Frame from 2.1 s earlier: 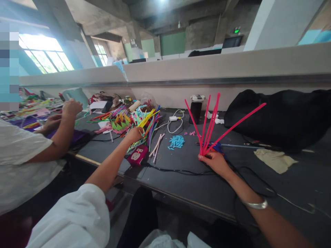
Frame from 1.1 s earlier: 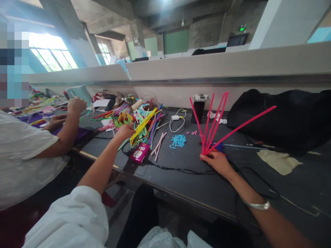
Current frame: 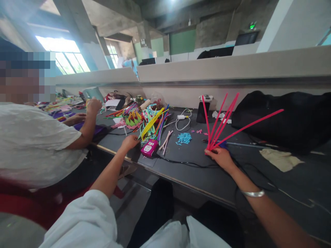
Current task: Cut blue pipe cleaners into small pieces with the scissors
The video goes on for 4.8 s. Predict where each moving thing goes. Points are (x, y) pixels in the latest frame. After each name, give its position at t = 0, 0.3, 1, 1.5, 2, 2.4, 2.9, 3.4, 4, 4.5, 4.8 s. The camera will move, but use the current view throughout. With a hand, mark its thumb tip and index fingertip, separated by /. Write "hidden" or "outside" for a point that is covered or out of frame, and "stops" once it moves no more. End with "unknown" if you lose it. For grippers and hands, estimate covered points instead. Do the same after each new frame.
bunch of red pipe cleaners: (221, 124) (221, 125) (214, 126) (204, 121) (218, 128) (217, 129) (212, 136) (197, 129) (201, 124) (203, 121) (204, 120)
left hand: (138, 141)/(138, 141) (142, 138)/(141, 140) (216, 152)/(210, 149) (209, 143)/(208, 146) (208, 147)/(209, 146) (210, 147)/(208, 148) (209, 148)/(207, 150) (209, 146)/(209, 147) (206, 145)/(209, 146) (207, 142)/(206, 144) (207, 143)/(207, 144)
right hand: (206, 151)/(207, 155) (206, 150)/(206, 153) (206, 152)/(202, 152) (205, 151)/(201, 149) (206, 150)/(204, 153) (207, 150)/(205, 153) (207, 150)/(206, 155) (206, 148)/(204, 151) (205, 149)/(204, 152) (206, 148)/(204, 151) (205, 147)/(202, 148)

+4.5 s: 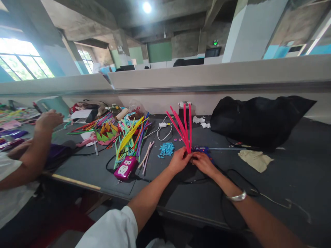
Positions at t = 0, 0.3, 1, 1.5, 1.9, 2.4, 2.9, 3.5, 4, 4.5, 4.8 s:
bunch of red pipe cleaners: (185, 130) (185, 129) (188, 140) (187, 129) (203, 132) (186, 130) (162, 165) (162, 192) (164, 212) (162, 222) (163, 221)
left hand: (192, 154)/(191, 155) (192, 154)/(191, 155) (192, 156)/(193, 155) (194, 156)/(191, 157) (196, 157)/(194, 157) (193, 154)/(193, 155) (191, 181)/(191, 169) (182, 179)/(183, 184) (181, 183)/(183, 194) (186, 191)/(189, 202) (183, 190)/(186, 200)
right hand: (191, 160)/(190, 163) (189, 159)/(187, 160) (191, 160)/(189, 163) (190, 161)/(187, 161) (190, 163)/(186, 163) (190, 161)/(186, 161) (196, 164)/(196, 168) (199, 176)/(195, 170) (190, 181)/(192, 169) (194, 184)/(193, 173) (192, 185)/(191, 185)

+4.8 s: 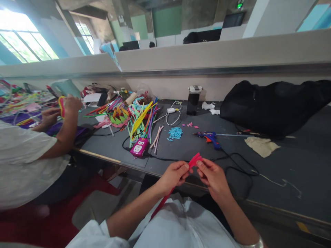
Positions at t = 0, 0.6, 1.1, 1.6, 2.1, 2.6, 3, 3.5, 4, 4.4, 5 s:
bunch of red pipe cleaners: (173, 186) (176, 186) (177, 187) (178, 189) (176, 192) (175, 193) (174, 192) (174, 194) (173, 197) (187, 174) (179, 190)
left hand: (191, 165)/(192, 173) (191, 166)/(194, 174) (193, 167)/(194, 175) (193, 169)/(195, 178) (195, 169)/(195, 177) (194, 169)/(195, 177) (192, 168)/(194, 176) (193, 170)/(194, 180) (194, 172)/(195, 182) (194, 173)/(193, 178) (193, 183)/(191, 191)
right hand: (198, 162)/(196, 162) (198, 161)/(197, 165) (199, 162)/(197, 164) (197, 164)/(195, 161) (195, 165)/(197, 155) (195, 165)/(194, 157) (196, 165)/(195, 159) (194, 167)/(190, 162) (194, 168)/(192, 168) (194, 168)/(192, 168) (209, 163)/(206, 163)

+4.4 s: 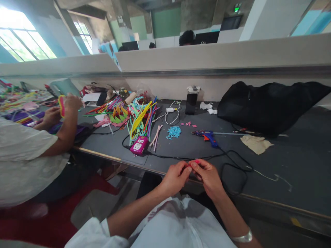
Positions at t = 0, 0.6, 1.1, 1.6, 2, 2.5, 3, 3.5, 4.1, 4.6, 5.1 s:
bunch of red pipe cleaners: (185, 169) (177, 185) (195, 177) (194, 179) (196, 176) (193, 173) (191, 160) (191, 155) (193, 154) stops
left hand: (192, 169)/(191, 174) (191, 178)/(189, 186) (179, 139)/(177, 132) (179, 129)/(179, 128) (178, 131)/(176, 125) (178, 132)/(178, 131) (178, 133)/(178, 132) (180, 133)/(179, 131) (180, 132)/(178, 130) (153, 123)/(151, 121) (144, 128)/(145, 127)
right hand: (192, 163)/(190, 164) (206, 159)/(203, 160) (222, 157)/(219, 159) (219, 158)/(217, 160) (221, 158)/(219, 160) (219, 159)/(217, 161) (209, 133)/(208, 136) (211, 136)/(211, 138) (214, 136)/(213, 138) stops

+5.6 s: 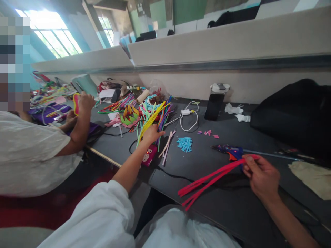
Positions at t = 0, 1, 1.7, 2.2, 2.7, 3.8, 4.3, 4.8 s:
bunch of red pipe cleaners: (215, 176) (213, 176) (212, 175) (212, 175) (219, 176) hidden hidden (316, 191)
left hand: (163, 132)/(158, 130) (152, 129)/(151, 128) (161, 137)/(163, 136) (161, 139)/(166, 131) (225, 184)/(225, 183) (200, 176)/(201, 182) (199, 158)/(200, 163) (198, 130)/(200, 134)

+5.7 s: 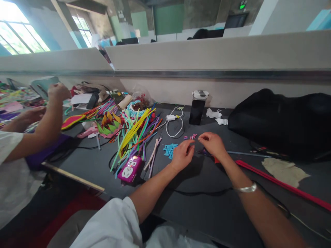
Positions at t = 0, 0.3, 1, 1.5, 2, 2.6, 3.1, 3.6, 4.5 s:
left hand: (193, 147)/(195, 142) (192, 147)/(193, 139) (194, 149)/(198, 142) (194, 148)/(195, 150) (192, 146)/(193, 149) (195, 148)/(196, 150) (196, 149)/(196, 151) (195, 148)/(195, 150) (194, 152)/(193, 154)
right hand: (200, 139)/(199, 140) (202, 135)/(201, 138) (200, 148)/(200, 150) (202, 147)/(202, 150) (199, 148)/(197, 148) (200, 149)/(198, 149) (201, 149)/(199, 149) (205, 146)/(204, 147) (199, 150)/(199, 151)

